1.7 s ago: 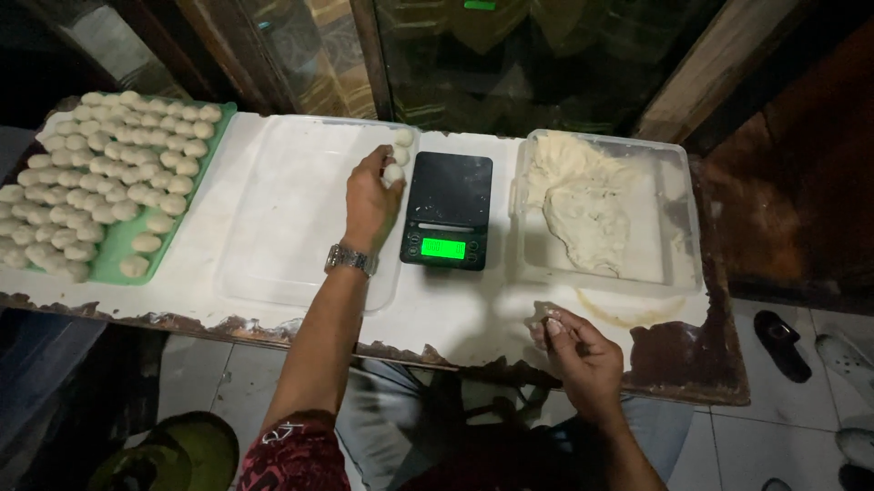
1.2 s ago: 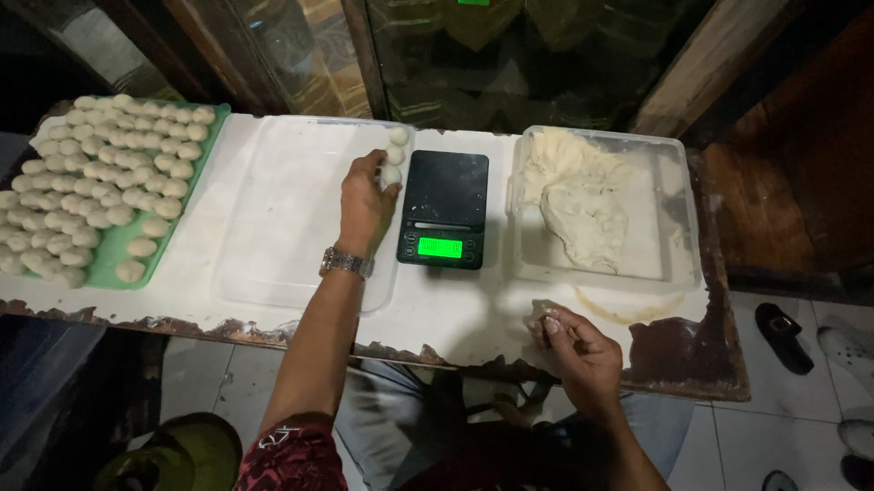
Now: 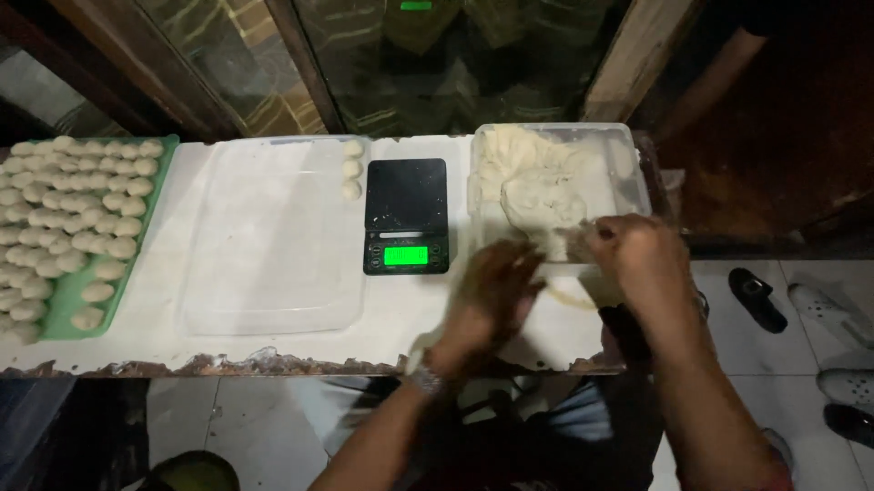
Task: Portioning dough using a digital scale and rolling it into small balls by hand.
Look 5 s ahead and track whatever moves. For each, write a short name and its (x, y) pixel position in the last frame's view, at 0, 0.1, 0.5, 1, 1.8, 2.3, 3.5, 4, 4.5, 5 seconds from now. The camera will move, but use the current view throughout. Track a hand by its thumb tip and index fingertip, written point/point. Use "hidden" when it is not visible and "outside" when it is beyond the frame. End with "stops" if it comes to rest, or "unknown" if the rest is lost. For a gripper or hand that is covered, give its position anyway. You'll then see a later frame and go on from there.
left hand: (539, 285)/(543, 254) (562, 282)/(561, 255) (557, 276)/(557, 264) (555, 278)/(559, 263) (544, 273)/(558, 262) (547, 278)/(557, 261) (574, 228)/(569, 238) (570, 226)/(571, 222) (559, 232)/(560, 232) (555, 215)/(563, 198)
right hand: (593, 226)/(602, 224) (568, 241)/(603, 248) (567, 238)/(589, 230) (555, 252)/(585, 236) (558, 260)/(579, 244) (586, 230)/(604, 207) (605, 231)/(606, 214) (580, 229)/(598, 207) (605, 220)/(602, 207) (624, 238)/(621, 216)

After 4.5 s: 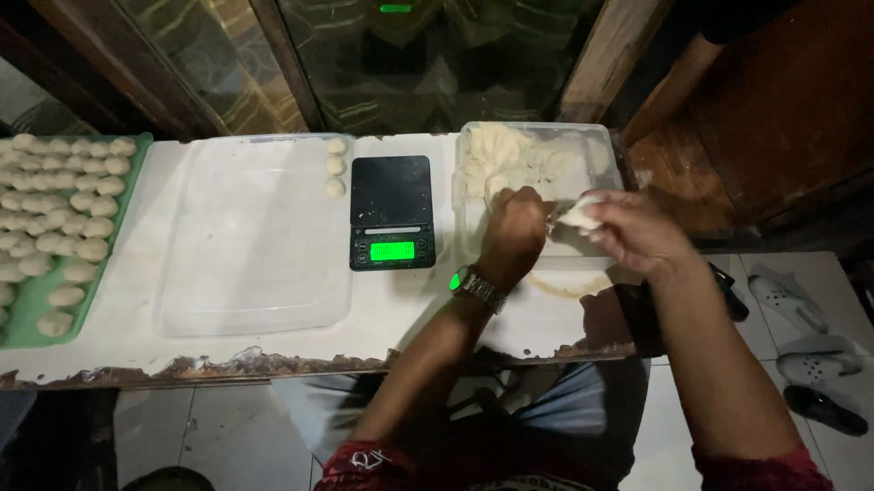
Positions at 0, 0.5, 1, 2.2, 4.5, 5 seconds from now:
small dough ball: (580, 214) (583, 217) hidden (486, 293) hidden hidden
left hand: (541, 226)/(542, 226) (538, 207)/(544, 192) (497, 223)/(520, 214) (507, 281)/(507, 246) (453, 302)/(478, 272) (452, 281)/(489, 257)
right hand: (585, 211)/(581, 200) (603, 227)/(599, 207) (514, 316)/(507, 263) (499, 357)/(506, 282) (475, 324)/(465, 262) (500, 307)/(481, 254)

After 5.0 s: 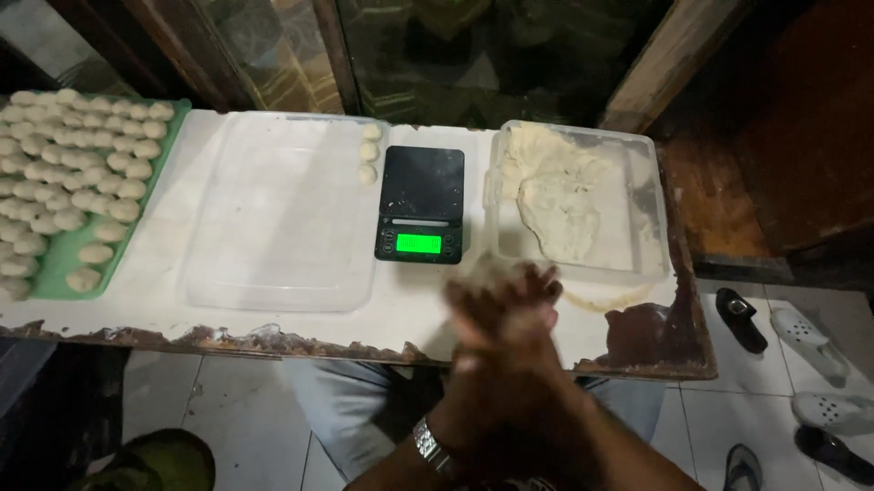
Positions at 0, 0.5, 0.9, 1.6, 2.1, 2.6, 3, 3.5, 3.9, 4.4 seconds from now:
small dough ball: hidden (518, 320) (513, 324) (491, 320) (425, 180) stops
left hand: (485, 281)/(525, 260) (529, 350)/(501, 247) (515, 336)/(511, 306) (496, 344)/(497, 310) (417, 200)/(436, 162) (490, 311)/(492, 312) (497, 326)/(482, 339) (495, 320)/(503, 307) (508, 327)/(499, 324) (503, 320)/(505, 314)
right hand: (530, 312)/(517, 256) (533, 281)/(488, 262) (559, 273)/(484, 266) (512, 323)/(511, 284) (528, 314)/(528, 289) (525, 314)/(525, 310) (521, 298)/(511, 302) (517, 310)/(515, 296) (518, 307)/(519, 304) (579, 240)/(588, 231)

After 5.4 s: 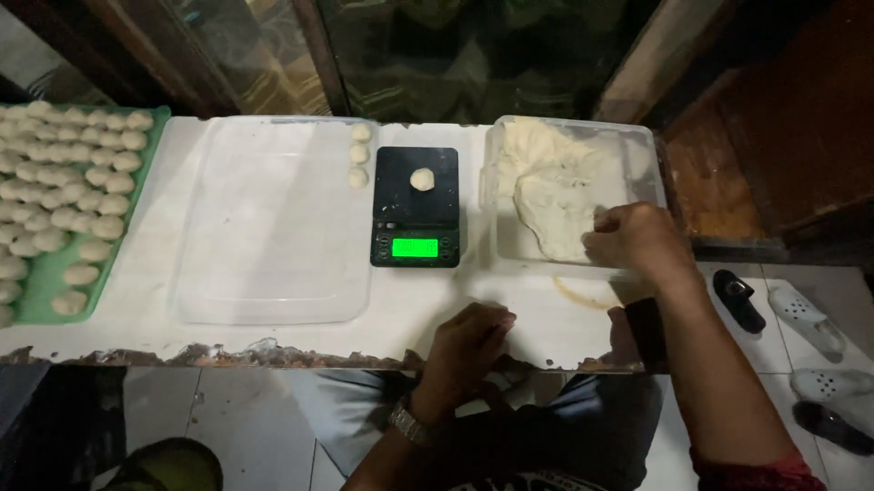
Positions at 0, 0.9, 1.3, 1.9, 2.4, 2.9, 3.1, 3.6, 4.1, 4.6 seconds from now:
small pinch of dough: hidden (632, 206) (559, 287) (568, 266) (599, 256) (601, 256) (622, 252) (554, 278) (575, 309) hidden
left hand: (509, 322)/(512, 317) (505, 315)/(504, 294) (556, 297)/(555, 280) (512, 317)/(518, 302) (423, 179)/(420, 172) (417, 171)/(418, 168) (415, 169)/(417, 161) (539, 297)/(528, 269) (564, 307)/(567, 295) (569, 253)/(563, 233)
right hand: (589, 243)/(594, 232) (640, 214)/(644, 197) (568, 288)/(570, 281) (577, 273)/(577, 257) (603, 258)/(607, 252) (605, 260)/(612, 254) (622, 262)/(631, 251) (574, 288)/(568, 278) (585, 309)/(573, 295) (623, 298)/(615, 280)

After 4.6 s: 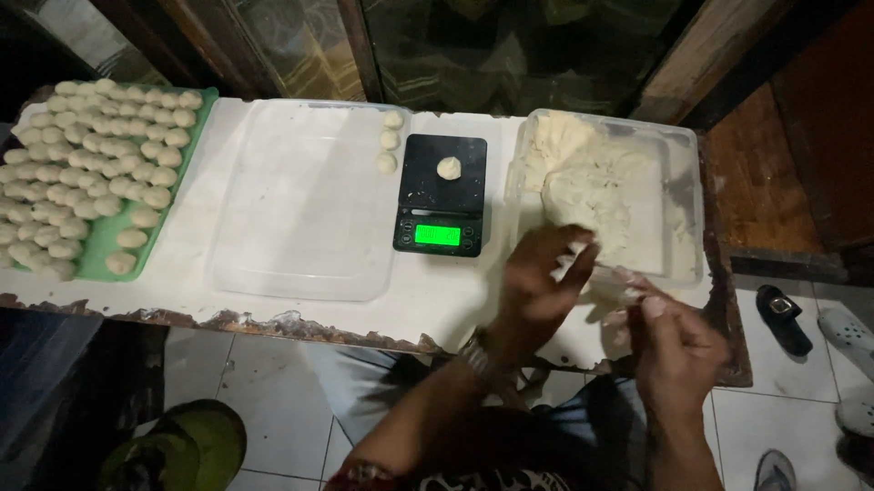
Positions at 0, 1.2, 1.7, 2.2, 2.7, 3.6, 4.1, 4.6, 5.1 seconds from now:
small dough ball: (449, 168) (448, 169) (452, 168) (499, 235) (507, 317) (494, 312) (486, 325) (463, 328) (460, 319)
left hand: (592, 251)/(587, 230) (458, 181)/(439, 151) (461, 180)/(442, 169) (492, 237)/(489, 208) (503, 322)/(500, 305) (463, 313)/(480, 301) (485, 338)/(491, 320) (426, 313)/(465, 265) (442, 303)/(465, 269)
right hand: (646, 301)/(639, 283) (628, 277)/(622, 281) (614, 284)/(606, 287) (549, 301)/(565, 260) (526, 319)/(525, 308) (510, 313)/(509, 313) (496, 327)/(514, 322) (484, 319)/(488, 336) (463, 351)/(458, 301)

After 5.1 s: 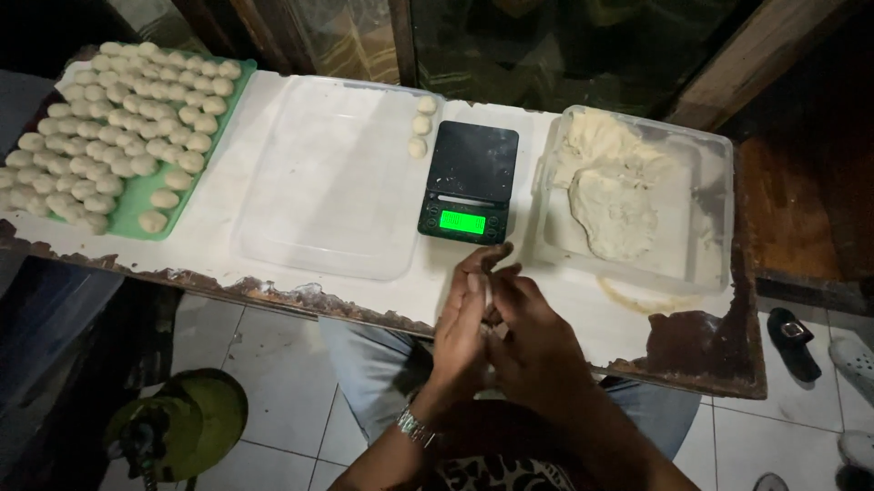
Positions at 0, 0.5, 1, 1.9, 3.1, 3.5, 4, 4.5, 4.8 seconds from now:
small dough ball: (488, 297) (490, 298) (490, 314) (473, 310) hidden hidden (439, 308) (469, 303) (469, 304)
left hand: (470, 281)/(494, 252) (491, 313)/(487, 288) (488, 336)/(482, 299) (475, 333)/(460, 292) (418, 310)/(431, 258) (494, 305)/(504, 270) (408, 279)/(443, 240) (480, 321)/(459, 282) (477, 313)/(464, 284)
right hand: (484, 332)/(483, 284) (508, 302)/(507, 303) (508, 304)/(503, 307) (489, 324)/(486, 307) (420, 375)/(407, 319) (417, 360)/(388, 308) (447, 331)/(458, 289) (486, 303)/(473, 281) (485, 314)/(478, 293)

